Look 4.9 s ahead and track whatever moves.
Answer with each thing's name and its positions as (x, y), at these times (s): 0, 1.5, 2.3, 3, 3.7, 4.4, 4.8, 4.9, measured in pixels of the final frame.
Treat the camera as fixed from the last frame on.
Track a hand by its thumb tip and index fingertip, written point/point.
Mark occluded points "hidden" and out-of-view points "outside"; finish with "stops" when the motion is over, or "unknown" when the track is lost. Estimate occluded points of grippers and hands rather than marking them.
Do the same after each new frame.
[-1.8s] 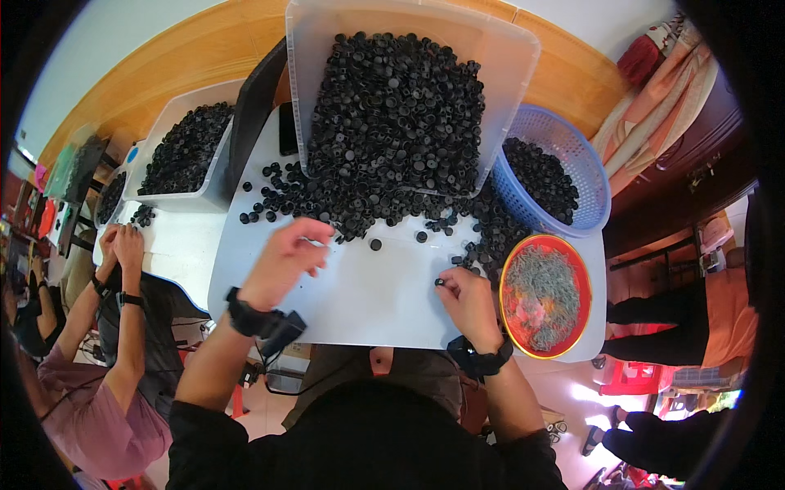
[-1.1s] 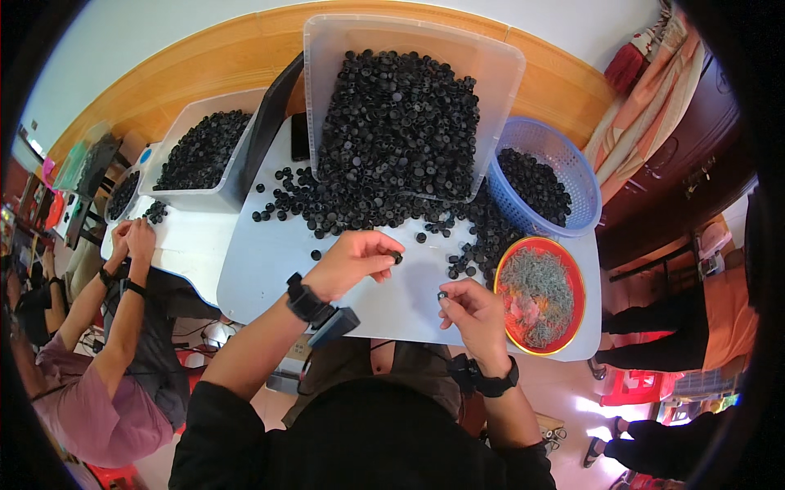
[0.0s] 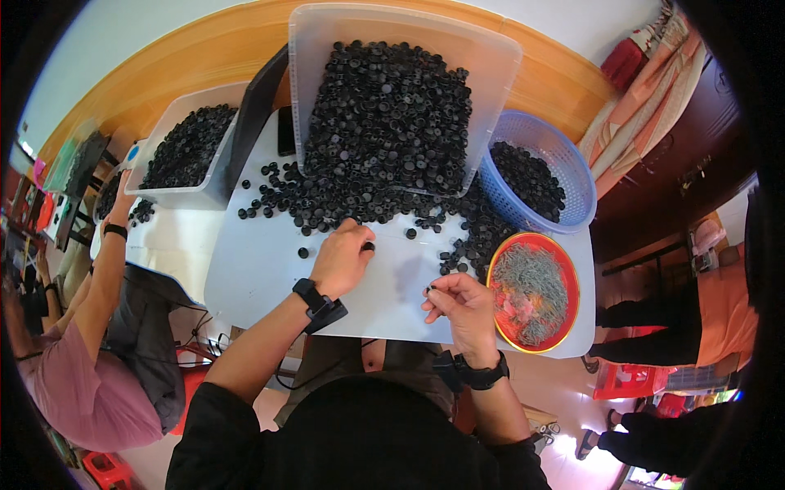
small black plastic insert: (429, 289) (430, 302) (397, 287) (412, 295) (410, 314) (406, 306) (399, 305) (396, 307)
round black plastic cap: hidden (401, 280) (387, 292) (364, 300) (368, 316) (367, 308) stops
left hand: (368, 254)/(371, 237) (397, 283)/(411, 271) (377, 300)/(392, 277) (348, 297)/(377, 287) (350, 315)/(380, 301) (347, 303)/(375, 294) (344, 306)/(371, 295) (348, 309)/(370, 296)
right hand: (431, 294)/(435, 287) (431, 309)/(432, 295) (398, 298)/(397, 277) (411, 309)/(417, 288) (414, 325)/(410, 305) (410, 317)/(408, 297) (403, 315)/(400, 297) (400, 318)/(398, 298)

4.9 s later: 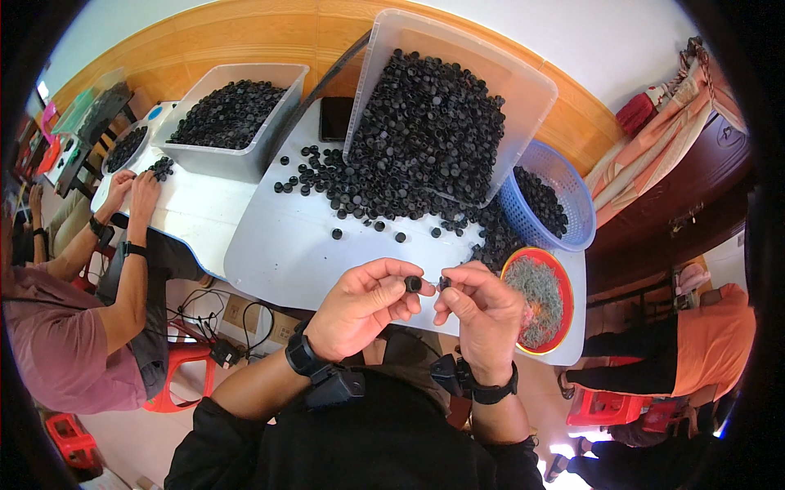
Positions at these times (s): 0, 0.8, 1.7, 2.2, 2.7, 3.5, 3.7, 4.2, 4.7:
small black plastic insert: (444, 283) (424, 298) (425, 292) (432, 277) (421, 275) (418, 260) (418, 259) (433, 268) (433, 273)
round black plastic cap: (412, 284) (409, 290) (408, 288) (396, 277) (386, 274) (387, 268) (388, 267) (396, 274) (399, 280)
left hand: (399, 282)/(419, 273) (399, 295)/(412, 278) (394, 291)/(412, 273) (380, 272)/(403, 264) (371, 263)/(399, 263) (370, 254)/(399, 271) (372, 254)/(399, 270) (381, 275)/(399, 263) (391, 288)/(401, 269)
right hand: (446, 294)/(448, 275) (426, 308)/(430, 288) (425, 300)/(429, 283) (428, 288)/(434, 274) (420, 285)/(425, 269) (420, 270)/(422, 258) (418, 269)/(422, 259) (434, 279)/(437, 266) (432, 283)/(435, 269)

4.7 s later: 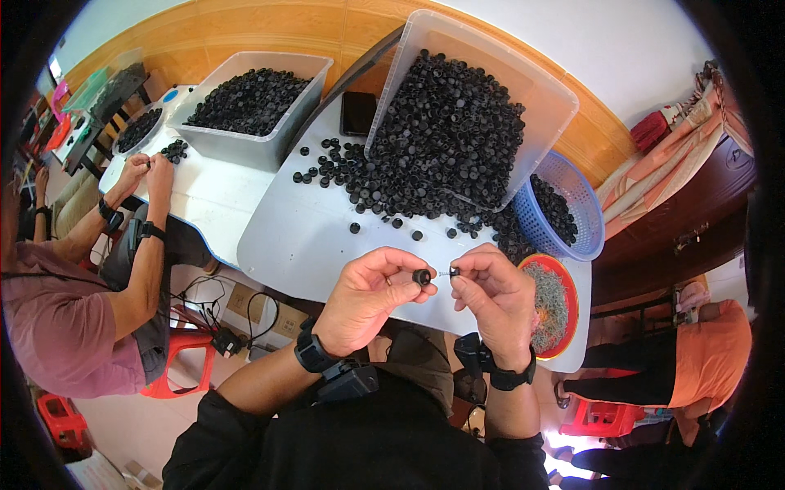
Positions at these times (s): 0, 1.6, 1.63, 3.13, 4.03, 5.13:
small black plastic insert: (454, 272) (440, 293) (440, 293) (432, 297) (438, 300) (437, 301)
round black plastic cap: (421, 277) (426, 293) (426, 293) (424, 296) stops
left hand: (413, 284)/(423, 266) (415, 300)/(423, 279) (416, 301)/(424, 279) (419, 306)/(425, 290) stops
right hand: (452, 282)/(456, 268) (445, 301)/(446, 282) (445, 301)/(446, 282) (436, 304)/(439, 288) (431, 308)/(444, 296) (435, 311)/(441, 297)

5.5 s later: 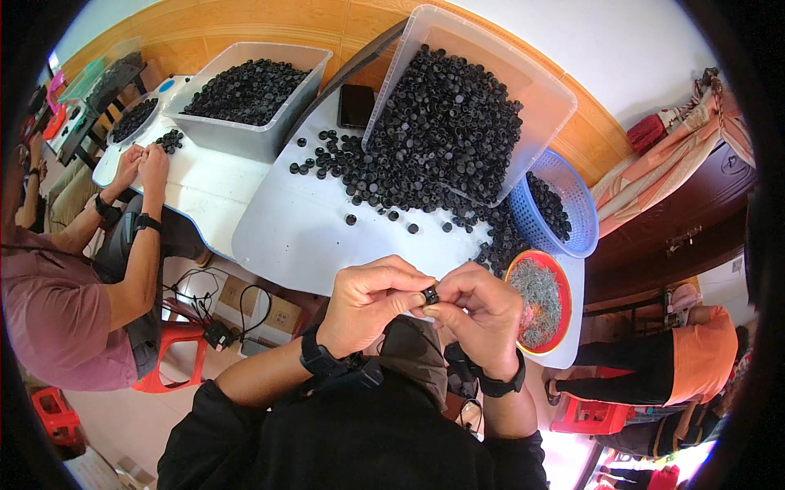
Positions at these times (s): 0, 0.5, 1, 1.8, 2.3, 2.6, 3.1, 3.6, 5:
round black plastic cap: (428, 295) (424, 287) hidden hidden hidden hidden hidden hidden (430, 236)
left hand: (418, 297)/(432, 285) (412, 287)/(428, 273) (436, 284)/(450, 272) (233, 315)/(248, 310) (234, 332)/(244, 327) (232, 324)/(241, 319) (255, 314)/(261, 312) (291, 308)/(301, 310) (416, 235)/(425, 232)
right hand: (426, 311)/(437, 293) (425, 299)/(430, 281) (428, 284)/(430, 279) (448, 270)/(445, 269) (455, 268)/(454, 266) (454, 268)/(453, 265) (465, 270)/(463, 268) (448, 280)/(447, 276) (432, 249)/(430, 233)

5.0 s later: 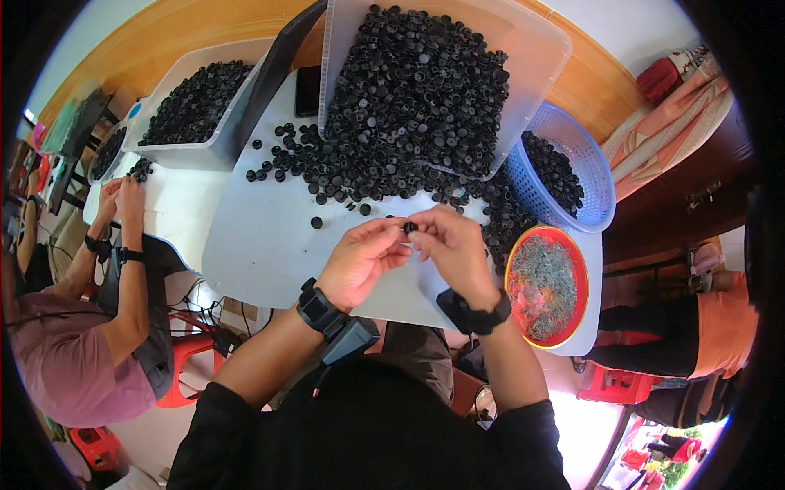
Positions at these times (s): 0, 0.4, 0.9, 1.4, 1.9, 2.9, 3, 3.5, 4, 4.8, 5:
small black plastic insert: hidden hidden (443, 257) (458, 276) (437, 298) (410, 291) (412, 292) (416, 291) (425, 295) (432, 331) (433, 332)
round black plastic cap: (410, 228) (414, 243) (424, 254) (412, 233) hidden hidden hidden hidden hidden hidden hidden
left hand: (392, 230)/(404, 223) (406, 248)/(416, 234) (423, 264)/(432, 251) (405, 244)/(408, 228) (428, 295)/(438, 294) (402, 292)/(415, 288) (402, 291)/(415, 289) (406, 290)/(420, 288) (413, 296)/(428, 291) (416, 334)/(435, 323) (421, 337)/(436, 325)
right hand: (414, 242)/(410, 224) (418, 255)/(417, 236) (442, 267)/(442, 251) (466, 284)/(459, 271) (442, 306)/(446, 290) (536, 307)/(537, 300) (529, 299)/(531, 291) (522, 285)/(522, 285) (540, 285)/(538, 276) (450, 332)/(455, 328) (448, 338)/(451, 334)

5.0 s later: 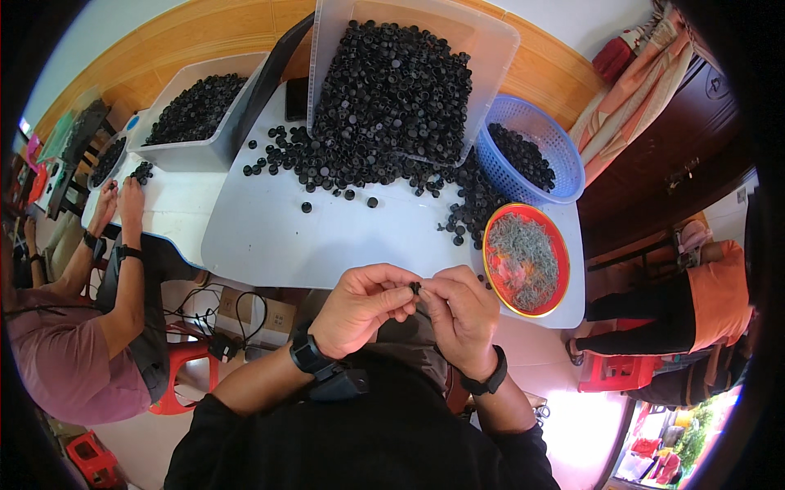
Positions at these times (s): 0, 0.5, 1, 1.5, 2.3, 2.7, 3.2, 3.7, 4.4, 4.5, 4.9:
small black plastic insert: (415, 288) (416, 279) (431, 268) (441, 250) (424, 261) (442, 258) (455, 260) (412, 252) (398, 240) (399, 243) (398, 251)
round black plastic cap: (372, 202) (372, 202) (372, 202) (373, 204) (386, 235) (374, 199) stops
round black plastic cap: hidden hidden hidden hidden hidden hidden (417, 195) (404, 250) (386, 240) (386, 243) (368, 248)
left hand: (404, 292)/(417, 281) (405, 281)/(421, 273) (399, 276)/(410, 266) (372, 218)/(376, 196) (379, 241)/(392, 229) (384, 204)/(377, 190) (420, 205)/(412, 196) (400, 247)/(395, 242) (377, 246)/(384, 230) (380, 248)/(387, 233) (364, 253)/(378, 237)
right hand: (429, 291)/(431, 284) (420, 295)/(429, 270) (430, 276)/(434, 263) (444, 256)/(445, 245) (427, 268)/(431, 254) (446, 260)/(448, 252) (459, 264)/(461, 257) (419, 257)/(422, 247) (403, 243)/(403, 234) (406, 245)/(405, 237) (414, 253)/(411, 243)

